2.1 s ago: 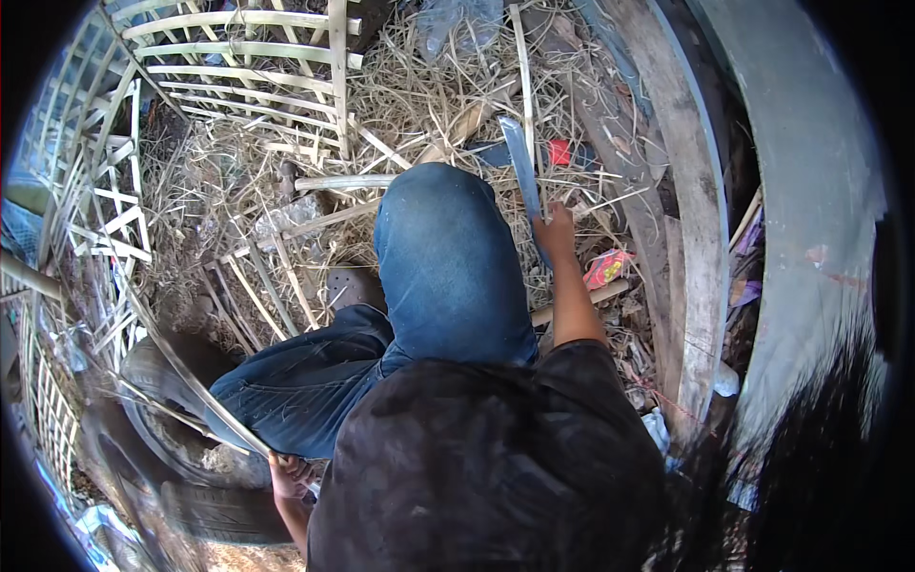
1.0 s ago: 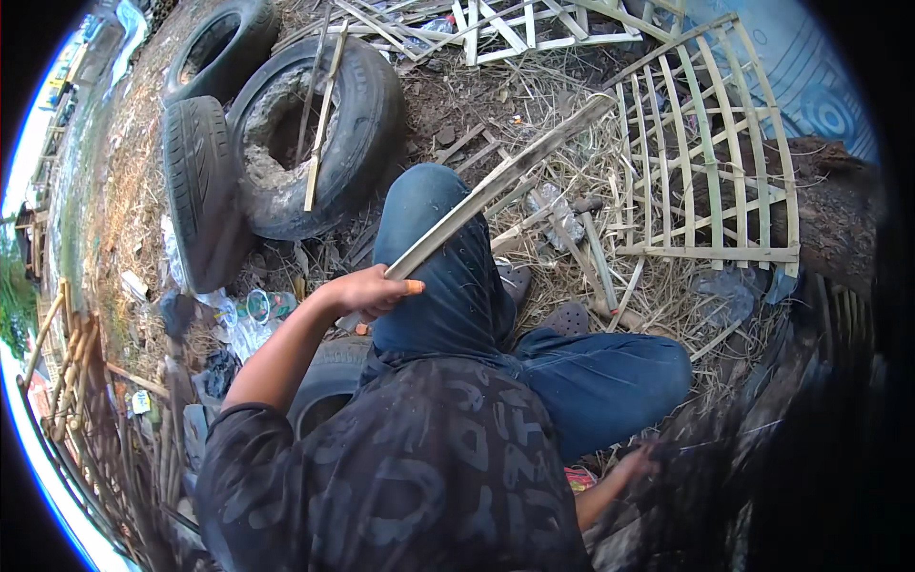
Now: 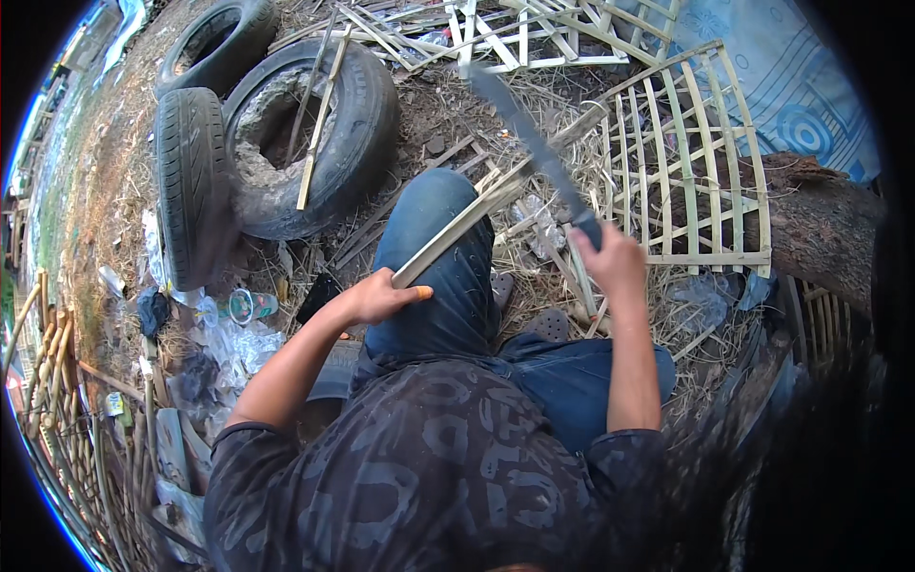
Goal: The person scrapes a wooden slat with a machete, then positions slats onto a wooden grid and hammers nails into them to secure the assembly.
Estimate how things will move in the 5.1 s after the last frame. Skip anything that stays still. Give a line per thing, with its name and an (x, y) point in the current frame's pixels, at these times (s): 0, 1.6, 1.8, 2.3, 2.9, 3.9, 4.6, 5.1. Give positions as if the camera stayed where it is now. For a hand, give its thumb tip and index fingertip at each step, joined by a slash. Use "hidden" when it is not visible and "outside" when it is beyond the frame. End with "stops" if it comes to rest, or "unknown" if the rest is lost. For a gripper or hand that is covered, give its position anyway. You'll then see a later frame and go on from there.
machete with a dark handle: (540, 150) (534, 147) (603, 138) (486, 175) (411, 229) (439, 204) (527, 161) (697, 158)
flat bamboo slat: (493, 196) (508, 186) (513, 194) (504, 191) (509, 199) (513, 204) (520, 206) (494, 180)
left hand: (433, 295)/(397, 301) (425, 288)/(386, 293) (421, 285)/(384, 287) (436, 292)/(401, 310) (428, 299)/(392, 316) (435, 302)/(392, 302) (412, 280)/(376, 292) (408, 277)/(375, 283)
right hand: (574, 231)/(598, 241) (567, 233)/(589, 238) (608, 229)/(623, 241) (551, 247)/(582, 244) (475, 306)/(515, 297) (505, 271)/(541, 262) (550, 278)/(574, 273) (675, 219)/(672, 241)

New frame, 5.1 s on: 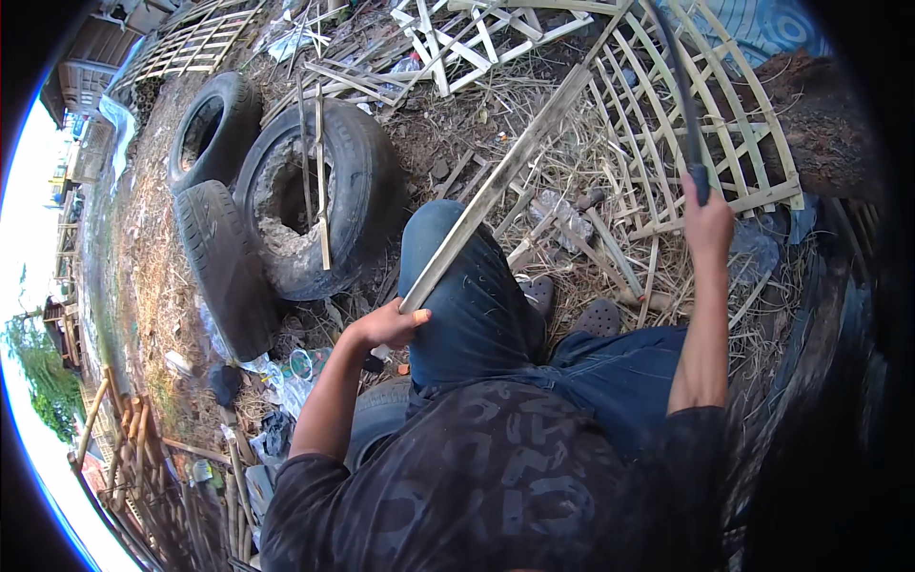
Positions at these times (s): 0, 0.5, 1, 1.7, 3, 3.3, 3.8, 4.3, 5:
machete with a dark handle: (686, 97) (443, 206) (708, 111) (706, 88) (494, 190) (751, 82) (490, 202) (541, 139) (606, 181)
flat bamboo slat: (489, 194) (497, 200) (495, 190) (469, 182) (500, 226) (492, 226) (508, 236) (512, 235) (442, 164)
left hand: (430, 313)/(404, 324) (437, 320)/(409, 330) (426, 310)/(407, 325) (394, 292)/(389, 326) (418, 334)/(413, 358) (420, 329)/(414, 358) (444, 358)/(421, 376) (457, 354)/(426, 370) (431, 302)/(462, 324)
right hand: (685, 174)/(692, 198) (522, 254)/(560, 239) (701, 204)/(706, 217) (698, 180)/(705, 188) (589, 230)/(614, 210) (754, 166)/(759, 181) (579, 283)/(600, 257) (621, 221)/(655, 210) (585, 313)/(597, 318)

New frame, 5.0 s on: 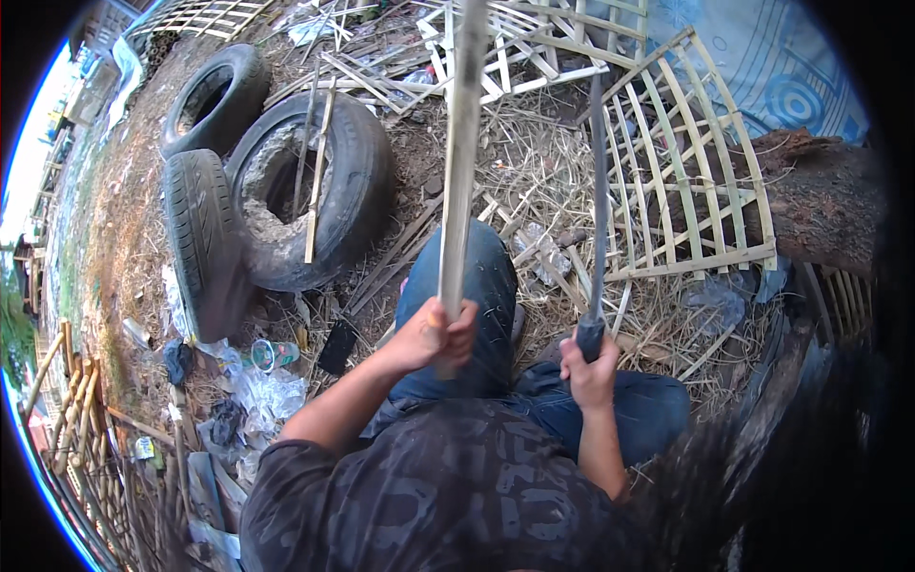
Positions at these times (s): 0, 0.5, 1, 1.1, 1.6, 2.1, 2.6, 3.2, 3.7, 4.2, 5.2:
machete with a dark handle: (599, 222) (595, 243) (641, 272) (661, 271) (707, 250) (689, 204) (399, 270) (567, 173) (576, 161) (614, 170) (477, 246)
flat bamboo slat: (459, 179) (380, 232) (428, 301) (441, 311) (508, 315) (499, 252) (499, 234) (503, 240) (499, 239) (492, 269) (494, 263)
left hand: (431, 308)/(448, 335) (473, 284)/(505, 319) (500, 422)/(519, 380) (455, 430)/(474, 386) (390, 359)/(379, 331) (425, 335)/(395, 344) (445, 330)/(411, 343) (445, 328)/(408, 343) (438, 330)/(402, 345) (421, 356)/(386, 365) (423, 344)/(401, 364)
right hand: (562, 340)/(572, 346) (524, 352)/(542, 346) (579, 334)/(595, 324) (600, 336)/(616, 324) (657, 293)/(670, 284) (637, 268)/(635, 281) (468, 335)/(506, 319) (602, 254)/(632, 258) (606, 238)/(632, 244) (623, 239)/(642, 251) (544, 293)/(576, 277)

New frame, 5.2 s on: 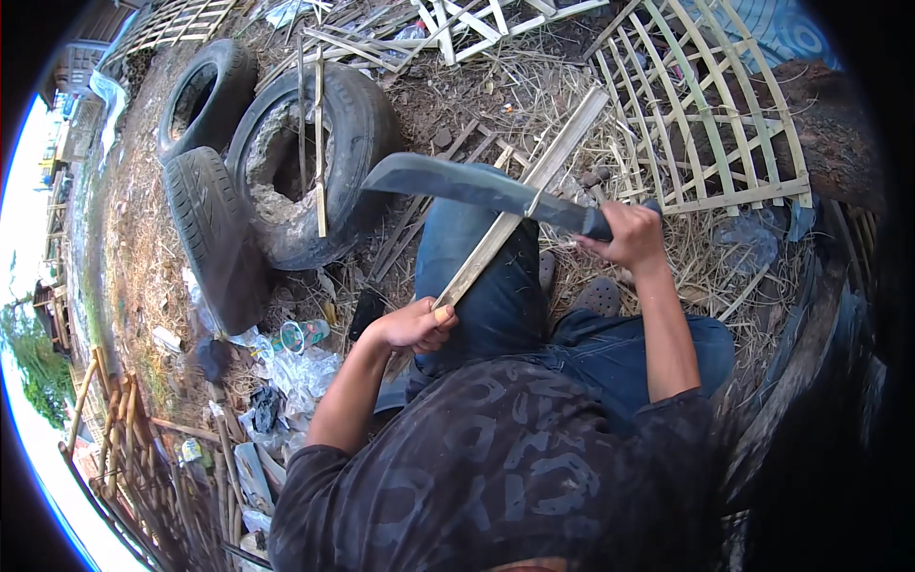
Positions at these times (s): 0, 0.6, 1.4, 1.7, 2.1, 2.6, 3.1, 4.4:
machete with a dark handle: (497, 193) (621, 113) (597, 119) (726, 69) (461, 213) (722, 100) (520, 146) (633, 182)
flat bamboo slat: (518, 209) (525, 204) (524, 222) (493, 219) (493, 216) (486, 215) (495, 222) (382, 269)
left hand: (450, 304)/(431, 328) (450, 300)/(430, 328) (463, 307)/(436, 332) (450, 312)/(428, 335) (427, 304)/(417, 329) (435, 305)/(416, 327) (449, 313)/(431, 336) (393, 258)/(450, 276)
right hand: (575, 236)/(608, 217) (625, 220)/(635, 224) (648, 192)/(676, 193) (727, 139)/(733, 161) (544, 257)/(581, 236) (719, 170)/(726, 184) (593, 218)/(630, 213) (560, 287)/(580, 288)

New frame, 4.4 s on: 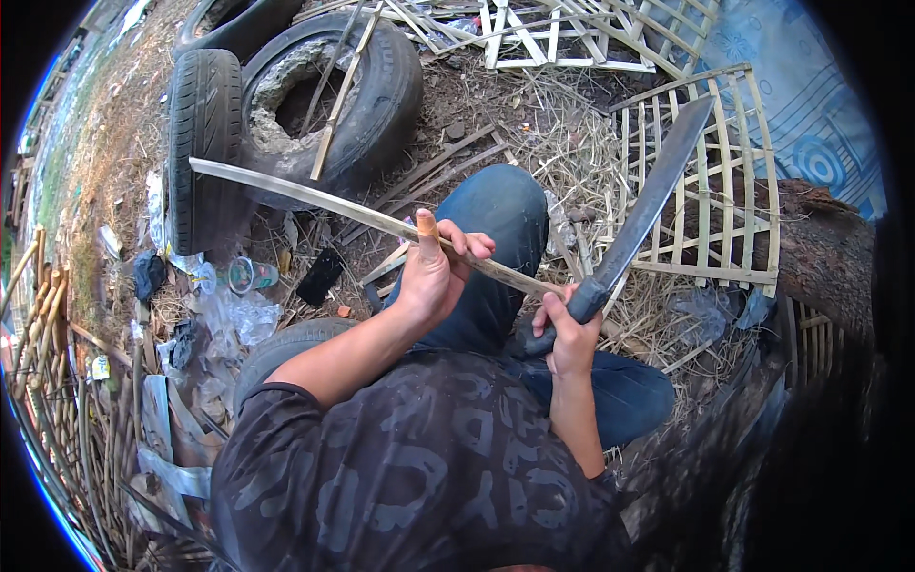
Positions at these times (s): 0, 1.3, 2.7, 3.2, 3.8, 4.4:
machete with a dark handle: (638, 226) (467, 195) (467, 191) (637, 185) (624, 158) (632, 154)
flat bamboo slat: (386, 225) (522, 213) (516, 226) (508, 220) stops
left hand: (406, 216)/(452, 253) (436, 266)/(399, 285) (485, 288)/(443, 256) (478, 275)/(433, 249) stops
right hand: (545, 295)/(563, 301) (522, 277)/(558, 272) (509, 292)/(532, 288) (621, 266)/(628, 281) (620, 238)/(634, 253) (629, 231)/(639, 244)

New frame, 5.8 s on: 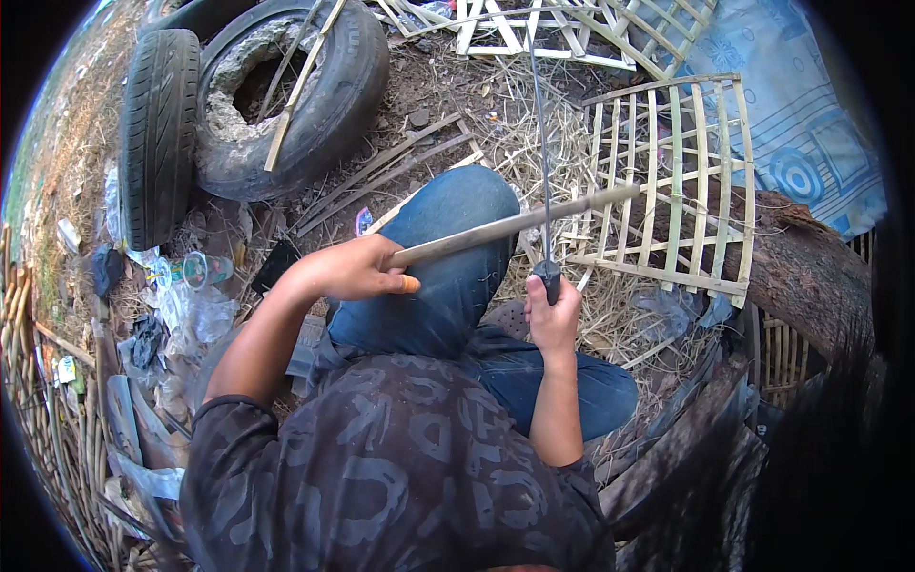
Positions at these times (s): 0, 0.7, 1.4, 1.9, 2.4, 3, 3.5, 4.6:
machete with a dark handle: (545, 172) (616, 162) (603, 340) (573, 360) hidden hidden hidden hidden
flat bamboo slat: (508, 226) (511, 200) (461, 136) (510, 170) (461, 228) (436, 250) (433, 251) (589, 189)
left hand: (416, 289)/(382, 283) (430, 281)/(385, 274) (394, 175)/(359, 177) (442, 191)/(405, 191) (373, 264)/(371, 265) (387, 287)/(379, 283) (399, 280)/(385, 277) (465, 309)/(443, 274)
right hand: (530, 277)/(531, 288) (617, 252)/(626, 264) (606, 393)/(616, 399) (571, 409)/(580, 412) (531, 438)/(540, 441) (537, 427)/(546, 431) (540, 435)/(548, 440) (587, 433)/(592, 436)

